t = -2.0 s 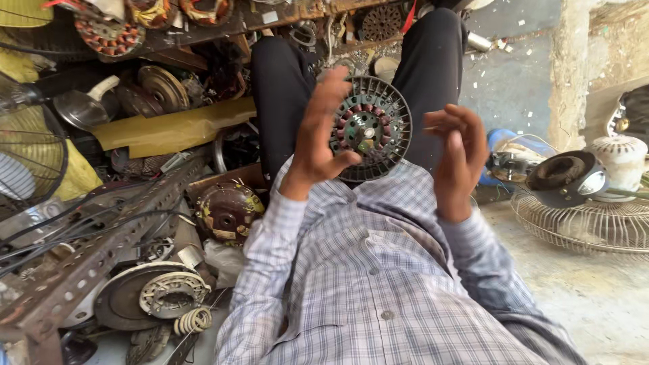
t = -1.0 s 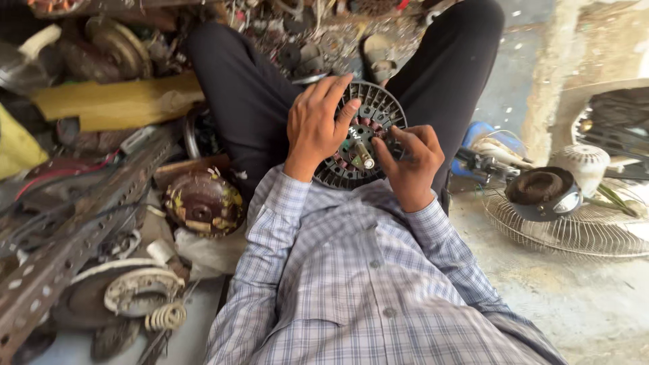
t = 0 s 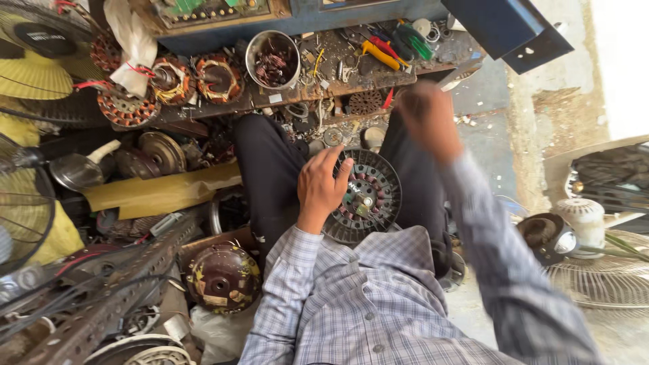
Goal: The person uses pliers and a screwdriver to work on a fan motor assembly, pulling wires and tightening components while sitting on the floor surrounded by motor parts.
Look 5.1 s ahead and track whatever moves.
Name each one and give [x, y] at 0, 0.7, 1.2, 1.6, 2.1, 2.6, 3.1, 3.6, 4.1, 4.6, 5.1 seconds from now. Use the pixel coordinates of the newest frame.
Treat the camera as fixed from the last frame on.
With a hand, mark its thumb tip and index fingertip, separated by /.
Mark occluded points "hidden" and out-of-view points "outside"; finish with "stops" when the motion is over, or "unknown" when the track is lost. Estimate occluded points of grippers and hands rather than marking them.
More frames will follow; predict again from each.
round black fan motor assembly with shaft: [355, 197] [357, 188] [354, 181] [351, 179] [356, 176] [348, 183] [341, 186] [335, 187] stops
pliers with red and yellow handles: [377, 50] [377, 50] [377, 50] [370, 41] [415, 87] [443, 241] [437, 222] [431, 220] [431, 217] [449, 232] [445, 226]
left hand: [351, 158]/[341, 144] [350, 157]/[344, 148] [354, 176]/[348, 157] [378, 193]/[374, 181] [374, 207]/[374, 167] [372, 202]/[359, 136] [368, 203]/[358, 145] [364, 205]/[356, 148] [366, 205]/[354, 150] [369, 202]/[361, 150] [370, 203]/[367, 155]
right hand: [395, 105]/[401, 101] [424, 38]/[426, 36] [412, 21]/[421, 16] [378, 63]/[387, 42] [425, 112]/[423, 104] [483, 273]/[459, 247] [473, 253]/[451, 232] [458, 243]/[444, 227] [448, 244]/[426, 214] [481, 266]/[462, 223] [476, 254]/[449, 216]

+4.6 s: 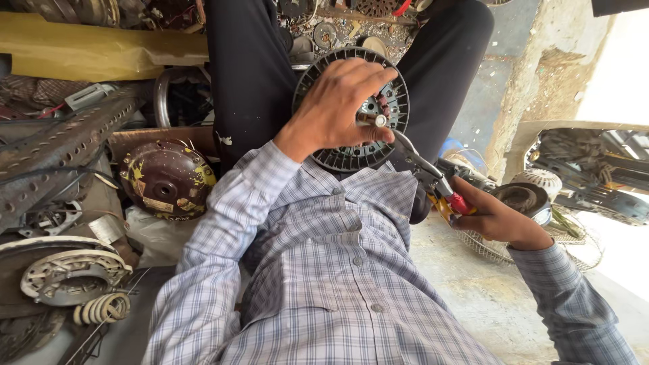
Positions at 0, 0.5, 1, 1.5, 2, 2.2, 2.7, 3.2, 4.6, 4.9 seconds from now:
round black fan motor assembly with shaft: [351, 109] [352, 106] [346, 103] [355, 103] [358, 93] [358, 97] [361, 95] [356, 101] [366, 92] [363, 99]
pliers with red and yellow handles: [438, 188] [440, 182] [434, 184] [428, 189] [432, 171] [434, 173] [440, 180] [429, 177] [444, 189] [446, 180]
left hand: [389, 142]/[390, 70] [389, 143]/[397, 80] [387, 143]/[381, 97] [391, 142]/[386, 89] [393, 139]/[384, 90] [393, 137]/[384, 93] [397, 135]/[387, 92] [392, 132]/[397, 89] [412, 127]/[406, 83] [407, 126]/[400, 85]
right hand: [454, 225]/[449, 180] [456, 214]/[442, 171] [457, 199]/[441, 179] [441, 210]/[420, 181] [435, 183]/[433, 164] [435, 191]/[430, 169] [446, 203]/[441, 185] [437, 204]/[431, 170] [446, 219]/[433, 182] [445, 205]/[448, 172]

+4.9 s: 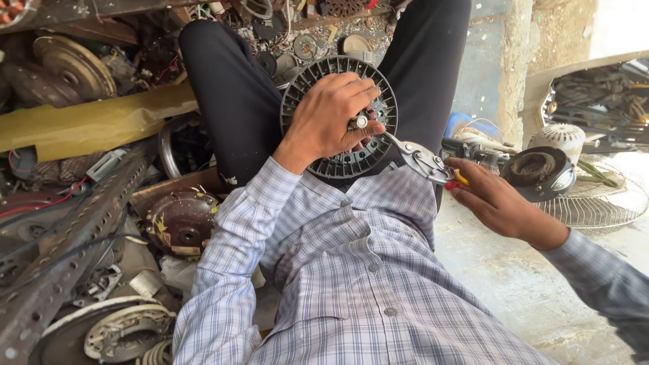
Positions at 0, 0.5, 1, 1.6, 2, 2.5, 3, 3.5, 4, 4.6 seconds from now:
pliers with red and yellow handles: [443, 172] [426, 177] [435, 171] [425, 177] [436, 184] [428, 185] [435, 195] [431, 190] [418, 185] [430, 187]
left hand: [385, 133]/[373, 92] [383, 134]/[370, 98] [385, 138]/[371, 97] [386, 151]/[371, 104] [390, 146]/[377, 104] [392, 145]/[380, 96] [389, 153]/[371, 83] [381, 152]/[368, 91] [377, 149]/[368, 74] [385, 153]/[370, 79]
right hand: [450, 195]/[446, 162] [447, 197]/[439, 171] [454, 185]/[453, 175] [428, 195]/[421, 173] [440, 204]/[425, 192] [421, 209]/[435, 205] [432, 215]/[433, 204] [427, 209]/[436, 203] [412, 206]/[421, 201] [438, 213]/[417, 191]

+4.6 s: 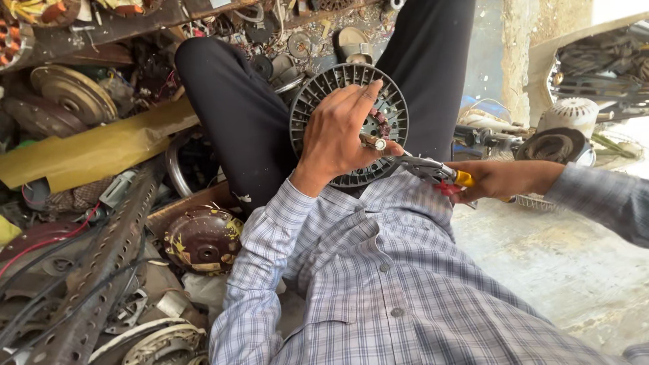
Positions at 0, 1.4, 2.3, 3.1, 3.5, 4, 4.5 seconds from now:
left hand: [402, 153]/[378, 76] [392, 150]/[363, 68] [399, 154]/[363, 94] [392, 155]/[348, 85] [386, 158]/[360, 89] [382, 157]/[358, 82] [396, 157]/[359, 87]
right hand: [457, 202]/[433, 181] [428, 187]/[438, 185] [452, 196]/[437, 187] [450, 196]/[458, 185] [436, 192]/[455, 192] [426, 189]/[438, 182] [444, 190]/[440, 179]

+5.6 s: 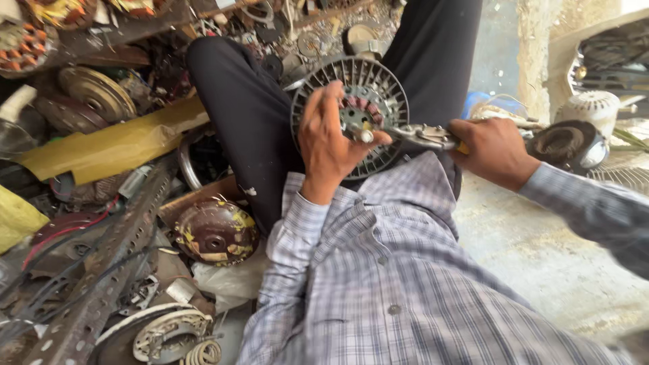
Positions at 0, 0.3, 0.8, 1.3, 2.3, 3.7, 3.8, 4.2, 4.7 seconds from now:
round black fan motor assembly with shaft: [350, 117] [346, 119] [344, 117] [340, 118] [337, 117] [343, 119] [342, 119] [338, 121] [335, 123]
pliers with red and yellow handles: [446, 142] [453, 163] [445, 176] [434, 161] [450, 163] [444, 171] [442, 165] [437, 159] [446, 161]
left hand: [387, 139]/[343, 83] [384, 141]/[343, 86] [375, 146]/[360, 75] [370, 140]/[356, 80] [385, 140]/[351, 97] [385, 143]/[349, 76] [380, 143]/[354, 79] [380, 147]/[360, 82] [379, 153]/[353, 104]
right hand: [438, 162]/[454, 152] [445, 179]/[458, 178] [436, 194]/[455, 195] [424, 179]/[440, 178] [435, 189]/[458, 177] [438, 191]/[461, 192] [434, 184]/[456, 186] [429, 176]/[443, 176] [462, 182]/[440, 154]

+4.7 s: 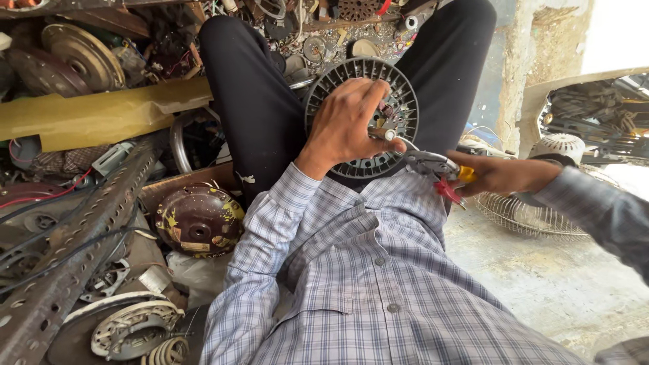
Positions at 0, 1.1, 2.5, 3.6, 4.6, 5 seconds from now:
left hand: [404, 151]/[379, 102] [402, 147]/[375, 98] [401, 143]/[376, 86] [403, 145]/[376, 87] [402, 151]/[385, 74] [406, 151]/[383, 86]
right hand: [460, 194]/[441, 165] [433, 180]/[449, 179] [427, 183]/[440, 182] [435, 189]/[447, 180] [430, 178]/[444, 169] [449, 190]/[432, 170]

